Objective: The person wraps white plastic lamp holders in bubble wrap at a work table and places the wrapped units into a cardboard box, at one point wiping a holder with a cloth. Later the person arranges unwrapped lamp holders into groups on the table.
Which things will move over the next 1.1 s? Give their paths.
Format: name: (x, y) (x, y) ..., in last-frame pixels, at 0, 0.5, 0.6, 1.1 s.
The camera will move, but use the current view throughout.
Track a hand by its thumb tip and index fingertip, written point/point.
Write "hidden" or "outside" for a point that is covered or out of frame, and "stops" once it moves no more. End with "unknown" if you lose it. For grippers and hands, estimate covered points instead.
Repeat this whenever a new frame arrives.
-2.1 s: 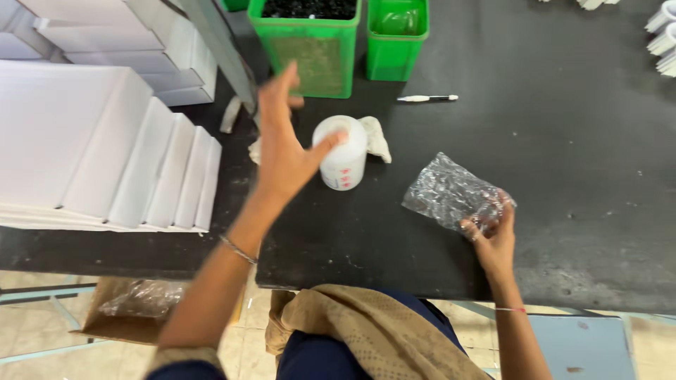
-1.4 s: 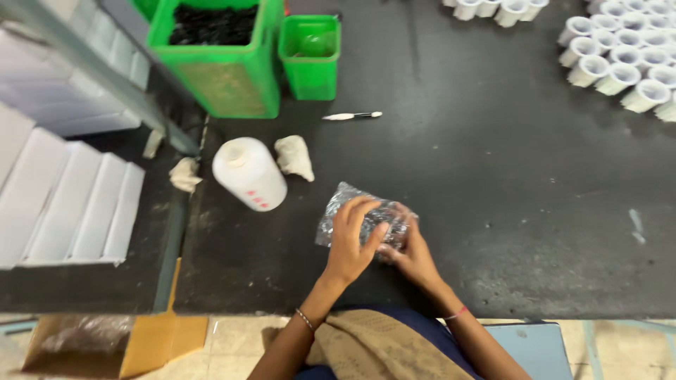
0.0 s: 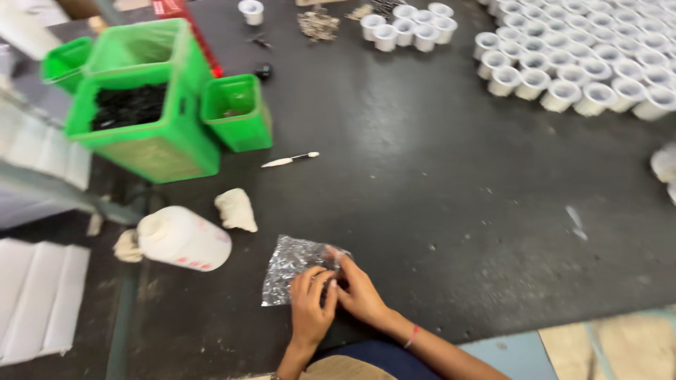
left hand: (333, 284)/(329, 273) (335, 278)/(332, 270) (335, 277)/(331, 269) (281, 364)/(284, 352)

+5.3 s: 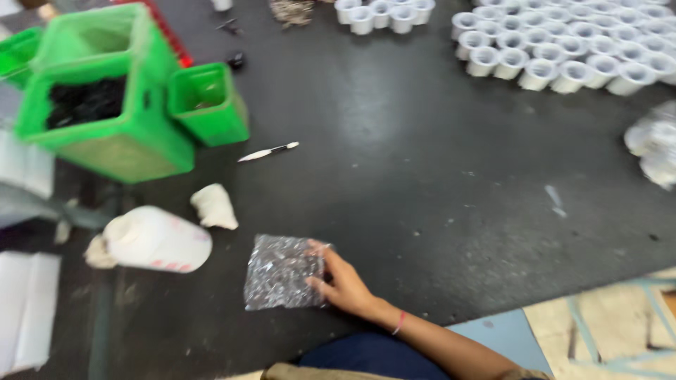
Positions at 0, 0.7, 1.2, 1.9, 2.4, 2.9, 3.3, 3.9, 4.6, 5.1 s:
clear bubble wrap pouch: (285, 272) (286, 257) stops
right hand: (307, 280)/(310, 241) (323, 278)/(318, 238) (314, 282)/(305, 265) stops

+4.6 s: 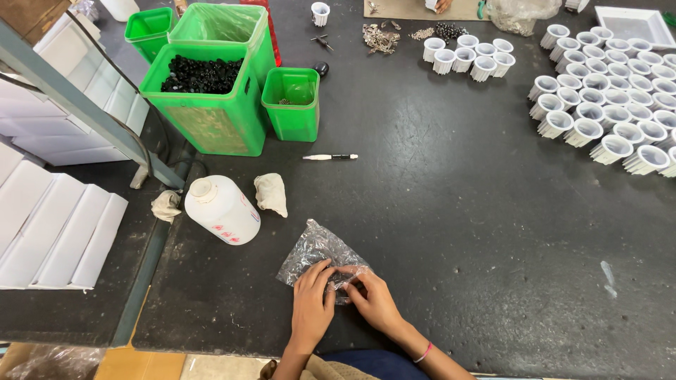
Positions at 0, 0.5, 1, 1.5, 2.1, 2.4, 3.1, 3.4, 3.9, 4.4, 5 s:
clear bubble wrap pouch: (320, 259) (320, 260) (320, 260) (320, 262) (320, 263) (324, 258) (312, 251) (312, 255) (314, 257) (306, 261) (291, 289)
white plastic lamp holder: hidden hidden (308, 28) (308, 28) (308, 28) (308, 28) (308, 28) (308, 28) (339, 66) (343, 218) (364, 242)
white plastic lamp holder: (320, 14) (320, 14) (320, 14) (320, 14) (320, 14) (320, 14) (320, 14) (380, 75) (379, 134) (378, 209) (397, 221)
left hand: (331, 285)/(332, 268) (331, 286)/(331, 268) (331, 285)/(332, 269) (332, 285)/(332, 269) (333, 288)/(333, 269) (333, 295)/(336, 285) (328, 288)/(334, 259) (329, 294)/(338, 269) (339, 286)/(340, 274) (312, 271)/(314, 264) (295, 285)/(294, 278)
right hand: (346, 287)/(340, 271) (345, 287)/(339, 271) (347, 287)/(341, 272) (348, 286)/(341, 272) (351, 292)/(345, 273) (363, 290)/(353, 277) (371, 187)/(370, 168) (375, 109)/(379, 79) (379, 96)/(378, 92) (391, 231)/(380, 227) (398, 235)/(394, 209)

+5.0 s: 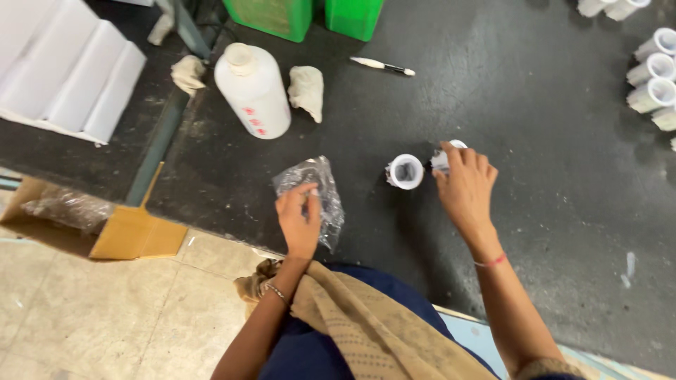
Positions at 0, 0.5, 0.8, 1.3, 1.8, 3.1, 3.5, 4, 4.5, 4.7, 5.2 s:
clear bubble wrap pouch: (315, 196) (336, 206) (335, 207) (356, 231) (355, 256) (429, 204) stops
white plastic lamp holder: (405, 171) (405, 171) (405, 171) (405, 171) (405, 171) (407, 175) (396, 165) (373, 140) stops
off-white wiping cloth: (306, 91) (306, 91) (304, 89) (357, 176) (393, 223) (419, 153) (415, 203) (486, 185) (473, 156) (455, 154) (491, 159)
left hand: (314, 193)/(315, 187) (334, 196)/(330, 187) (333, 192)/(322, 177) (360, 188)/(362, 173) (377, 225)/(363, 198) (407, 188)/(402, 159) (393, 178)/(386, 151) (418, 191)/(415, 152) (449, 183)/(451, 148) (443, 181)/(445, 151) (449, 181)/(450, 147)
right hand: (437, 172)/(443, 143) (318, 97)/(339, 78) (310, 101)/(323, 68) (367, 202)/(366, 172) (397, 226)/(402, 211) (427, 175)/(422, 155) (418, 205)/(416, 189) (487, 185)/(494, 170) (472, 157)/(480, 141) (456, 163)/(460, 147) (491, 170)/(491, 155)

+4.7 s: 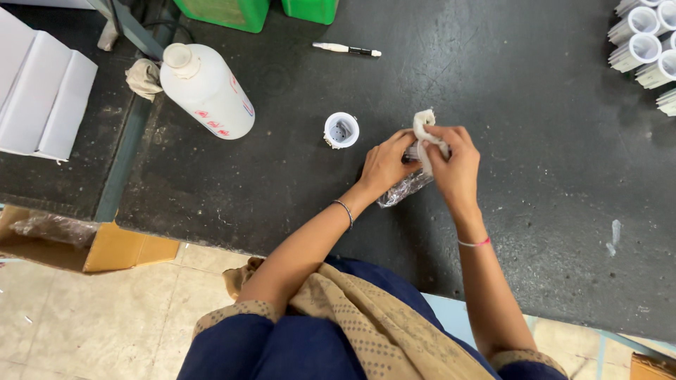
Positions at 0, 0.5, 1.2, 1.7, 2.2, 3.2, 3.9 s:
clear bubble wrap pouch: (405, 188) (405, 188) (405, 188) (379, 212) (292, 191) (289, 170) (292, 173)
white plastic lamp holder: (341, 130) (341, 130) (341, 130) (341, 130) (341, 130) (340, 130) (333, 187)
off-white wiping cloth: (427, 135) (463, 138) (459, 154) (419, 130) (368, 112) stops
left hand: (419, 164)/(419, 132) (424, 164)/(422, 129) (423, 166)/(412, 126) (392, 187)/(381, 158) (297, 190)/(300, 183) (290, 196)/(297, 169) (300, 200)/(312, 161)
right hand: (429, 145)/(431, 128) (465, 149)/(463, 134) (453, 152)/(455, 141) (420, 134)/(426, 110) (372, 127)/(381, 100) (339, 158)/(333, 145) (352, 174)/(341, 181)

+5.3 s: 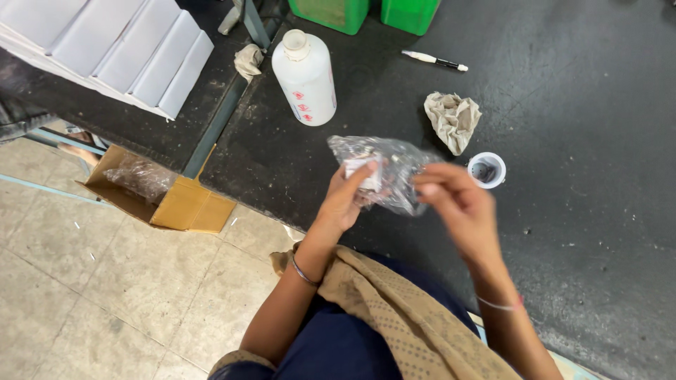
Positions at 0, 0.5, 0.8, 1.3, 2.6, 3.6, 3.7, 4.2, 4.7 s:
clear bubble wrap pouch: (382, 172) (391, 185) (382, 182) (393, 188) outside hidden hidden hidden hidden
white plastic lamp holder: (364, 176) (382, 188) (385, 190) (400, 198) outside hidden hidden hidden hidden
white plastic lamp holder: (486, 170) (486, 170) (486, 170) (486, 170) (479, 173) (515, 200) (515, 200) (515, 200) hidden
large translucent plastic bag: (289, 231) (289, 231) (289, 231) (289, 231) (289, 231) (289, 231) (289, 231) (292, 246) (295, 262)
left hand: (372, 165)/(375, 157) (395, 195)/(386, 170) (390, 185)/(389, 170) (381, 182)/(408, 189) (318, 181)/(319, 177) (301, 218)/(291, 210) (302, 210)/(293, 200) (322, 211)/(320, 205) (277, 296)/(283, 290)
right hand: (423, 196)/(427, 172) (413, 185)/(425, 159) (411, 185)/(415, 169) (393, 217)/(398, 205) (467, 185)/(488, 154) (494, 340)/(501, 333) (478, 377)/(484, 371) outside (307, 356)/(309, 346)

